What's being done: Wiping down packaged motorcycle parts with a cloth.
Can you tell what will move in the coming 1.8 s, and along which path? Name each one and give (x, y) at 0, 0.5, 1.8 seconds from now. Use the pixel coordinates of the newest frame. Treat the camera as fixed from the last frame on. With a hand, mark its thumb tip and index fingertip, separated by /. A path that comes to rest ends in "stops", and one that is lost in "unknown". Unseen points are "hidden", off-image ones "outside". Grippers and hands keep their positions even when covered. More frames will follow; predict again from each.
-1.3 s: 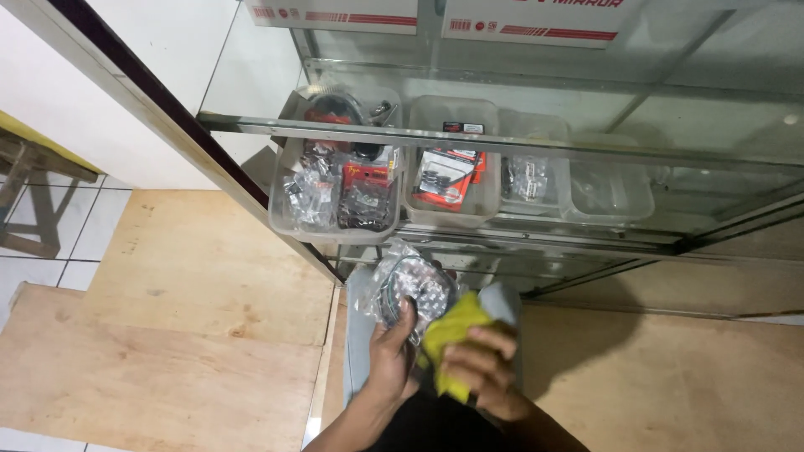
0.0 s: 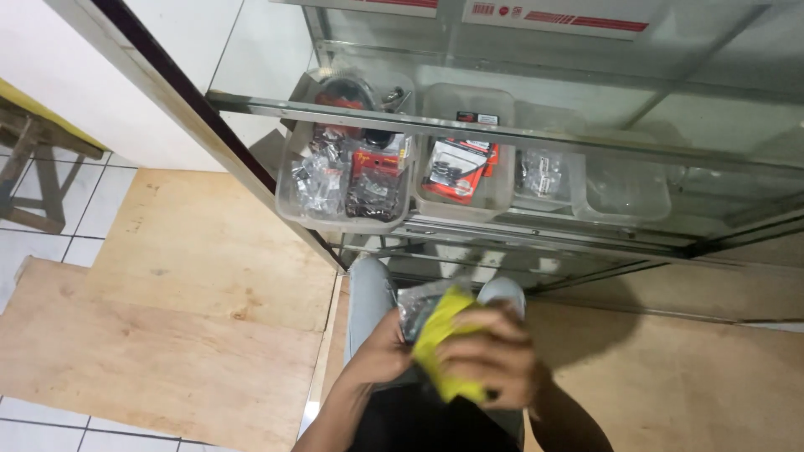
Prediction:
clear plastic bag of metal parts: (425, 309) (425, 304) (408, 295)
yellow cloth: (447, 342) (429, 345) (433, 350)
left hand: (429, 357)/(446, 322) (430, 351)/(446, 287) (374, 303)/(414, 296)
right hand: (446, 370)/(447, 359) (417, 377)/(423, 358) (411, 354)/(416, 362)

